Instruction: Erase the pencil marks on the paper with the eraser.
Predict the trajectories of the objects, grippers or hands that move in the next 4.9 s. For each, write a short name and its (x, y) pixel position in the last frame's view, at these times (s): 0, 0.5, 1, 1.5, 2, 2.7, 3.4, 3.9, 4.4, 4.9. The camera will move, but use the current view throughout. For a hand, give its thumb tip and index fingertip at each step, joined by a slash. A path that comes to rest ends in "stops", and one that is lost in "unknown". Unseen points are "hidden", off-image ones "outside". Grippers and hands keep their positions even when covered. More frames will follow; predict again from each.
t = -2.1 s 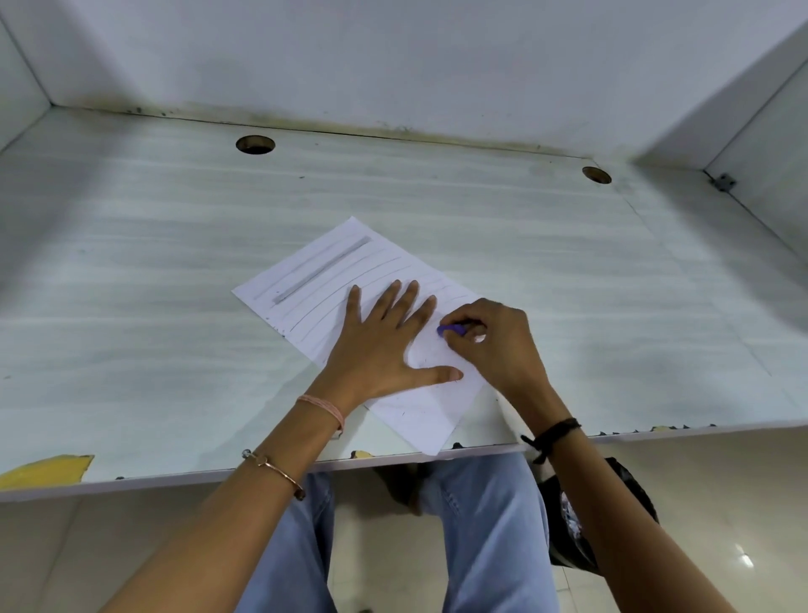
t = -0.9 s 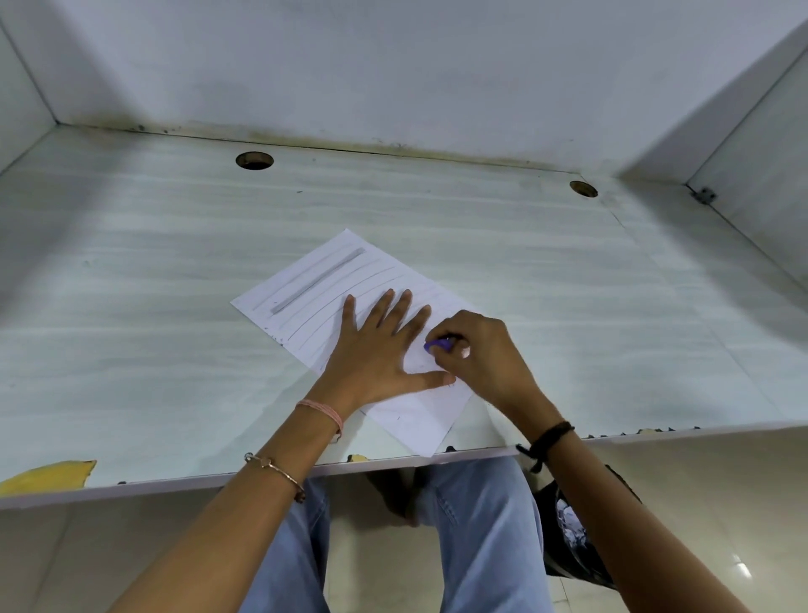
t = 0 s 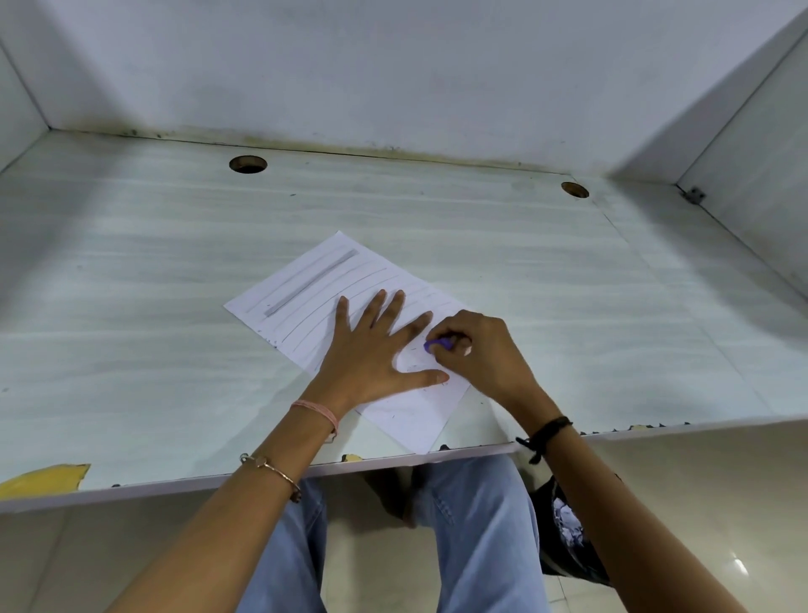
purple eraser: (439, 344) (482, 317) (456, 328) (482, 313) (460, 322) (482, 313) (448, 316) (427, 328) (386, 383) (383, 380)
left hand: (441, 375)/(428, 306) (453, 365)/(424, 310) (463, 354)/(451, 296) (465, 355)/(449, 296) (466, 356)/(449, 297) (464, 355)/(448, 296) (414, 303)/(431, 296) (389, 370)/(378, 325) (402, 405)/(374, 318) (403, 404)/(374, 318)
right hand: (443, 351)/(432, 345) (483, 317)/(478, 316) (451, 334)/(448, 328) (477, 315)/(473, 312) (458, 324)/(449, 323) (478, 316)/(472, 315) (444, 320)/(440, 318) (422, 329)/(421, 328) (384, 391)/(376, 387) (378, 385)/(373, 382)

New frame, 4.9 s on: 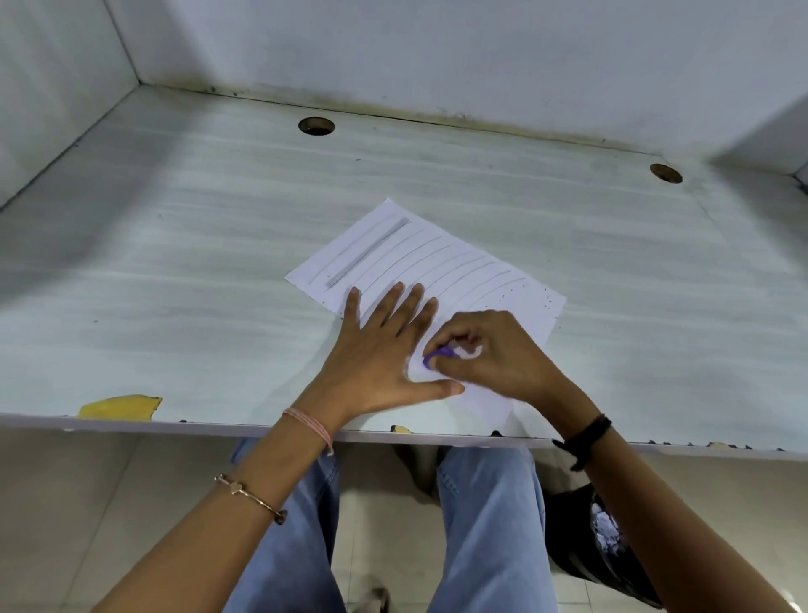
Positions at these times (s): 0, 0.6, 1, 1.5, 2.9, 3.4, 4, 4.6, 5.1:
purple eraser: (439, 356) (433, 365) (453, 338) (452, 339) (434, 363) (463, 340) (496, 338) (479, 320) (466, 326)
white paper sheet with pencil lines: (427, 305) (427, 306) (427, 307) (428, 305) (429, 307) (428, 310) (423, 318) stops
left hand: (458, 383)/(433, 292) (458, 383)/(434, 292) (457, 384)/(434, 292) (458, 383)/(441, 295) (458, 387)/(441, 296) (458, 385)/(439, 296) (474, 360)/(448, 309) (474, 366)/(462, 285) (474, 364)/(459, 282)
right hand: (433, 361)/(429, 357) (430, 372)/(427, 368) (442, 347)/(440, 346) (445, 347)/(444, 344) (428, 372)/(425, 369) (452, 350)/(450, 348) (491, 343)/(483, 340) (479, 329)/(469, 320) (469, 334)/(457, 330)

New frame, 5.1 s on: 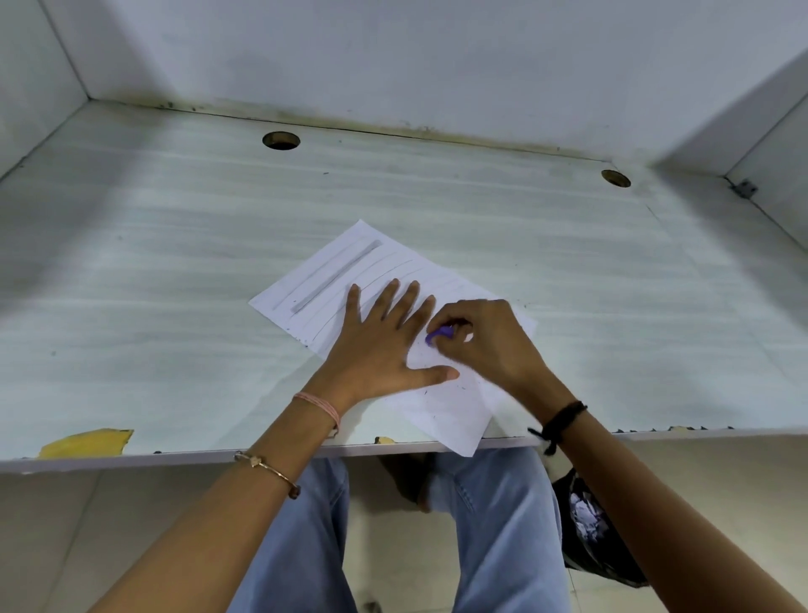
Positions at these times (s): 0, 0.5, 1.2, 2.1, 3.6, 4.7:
purple eraser: (442, 332) (440, 331) (451, 325) (491, 313) (462, 324) (500, 297)
left hand: (452, 369)/(432, 290) (455, 371)/(432, 289) (453, 369)/(432, 290) (472, 346)/(447, 299) (467, 349)/(457, 287) (482, 337)/(474, 282)
right hand: (445, 340)/(433, 337) (444, 341)/(432, 337) (448, 331)/(441, 328) (489, 318)/(485, 311) (458, 329)/(455, 327) (493, 302)/(486, 300)

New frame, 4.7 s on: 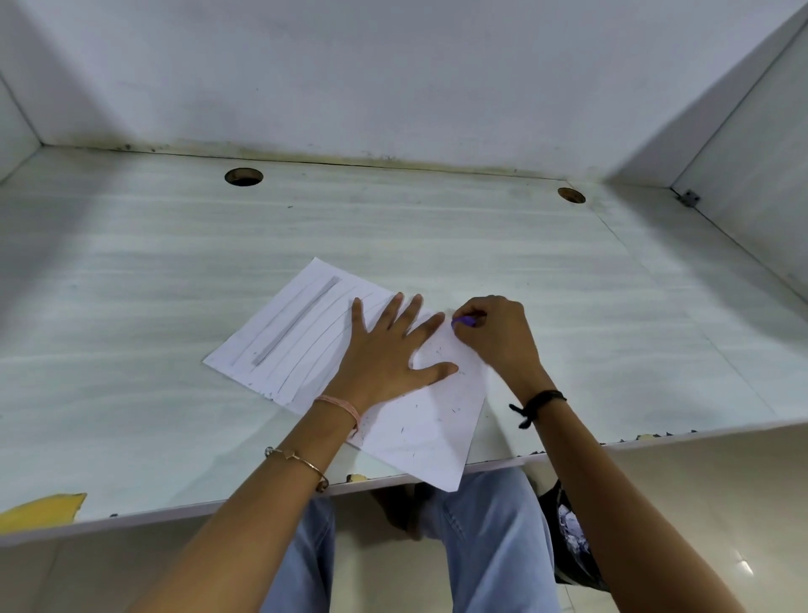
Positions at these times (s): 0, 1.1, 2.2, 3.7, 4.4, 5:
purple eraser: (466, 321) (474, 319) (437, 337) (385, 358) (373, 387) (381, 362)
white paper sheet with pencil lines: (359, 365) (360, 364) (359, 364) (368, 348) stops
left hand: (451, 362)/(440, 307) (450, 362)/(438, 306) (403, 322)/(417, 301) (391, 411)/(359, 327) stops
right hand: (460, 326)/(453, 324) (467, 327)/(461, 328) (429, 344)/(425, 343) (381, 366)/(372, 363) (375, 395)/(367, 392) (379, 372)/(372, 370)

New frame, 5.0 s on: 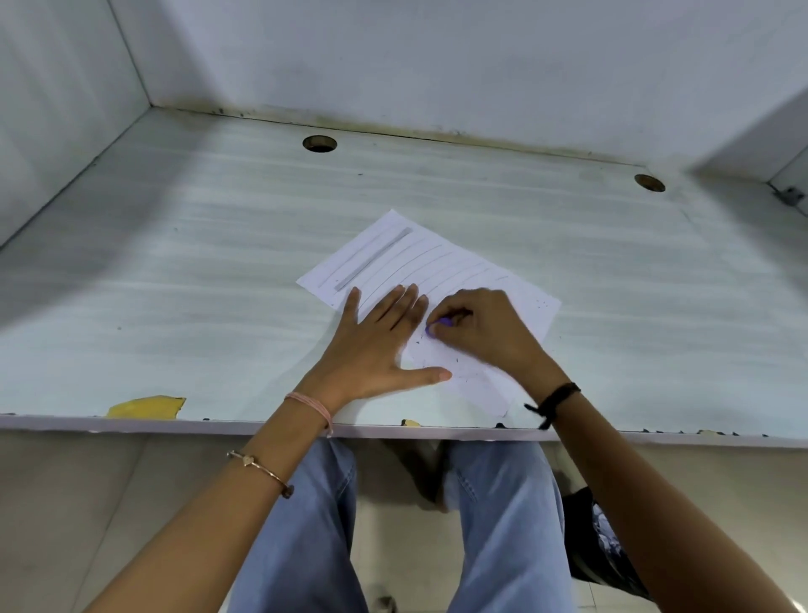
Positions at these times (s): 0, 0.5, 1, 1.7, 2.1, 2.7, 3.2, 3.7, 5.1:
purple eraser: (441, 324) (444, 327) (465, 310) (457, 321) (464, 315) (463, 320) (481, 306) (486, 304) (515, 290)
left hand: (448, 369)/(425, 290) (446, 370)/(424, 290) (448, 376)/(426, 292) (471, 353)/(452, 283) (473, 354)/(453, 282) (471, 354)/(452, 282) (474, 354)/(452, 282) (470, 354)/(453, 282) (503, 332)/(487, 272)
right hand: (438, 332)/(431, 330) (440, 332)/(434, 331) (469, 313)/(462, 309) (459, 328)/(450, 322) (465, 326)/(454, 321) (463, 330)/(454, 326) (480, 316)/(469, 312) (483, 312)/(474, 306) (517, 298)/(505, 292)

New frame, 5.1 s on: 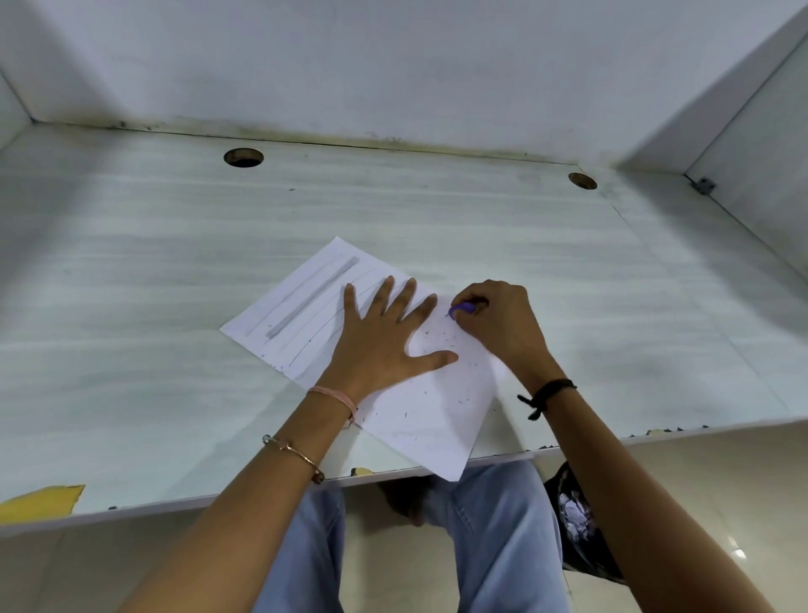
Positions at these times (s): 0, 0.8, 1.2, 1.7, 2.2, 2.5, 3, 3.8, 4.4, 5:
purple eraser: (462, 307) (441, 323) (447, 319) (480, 302) (476, 296) (484, 293) (472, 303) (449, 312) (474, 297) (421, 318)
white paper sheet with pencil lines: (374, 348) (374, 349) (374, 348) (375, 347) (376, 345) (376, 346) (377, 346) (376, 347) (377, 346) (394, 340)
left hand: (453, 353)/(433, 289) (452, 353)/(432, 290) (453, 352)/(432, 288) (452, 351)/(433, 288) (454, 349)/(433, 287) (452, 350)/(432, 286) (452, 350)/(426, 285) (451, 349)/(428, 286) (439, 332)/(425, 288) (376, 380)/(360, 321)
right hand: (465, 314)/(452, 310) (441, 330)/(432, 329) (448, 327)/(439, 323) (475, 308)/(470, 309) (467, 301)/(464, 302) (478, 298)/(474, 298) (458, 310)/(453, 312) (439, 318)/(436, 316) (466, 301)/(462, 302) (410, 319)/(411, 319)

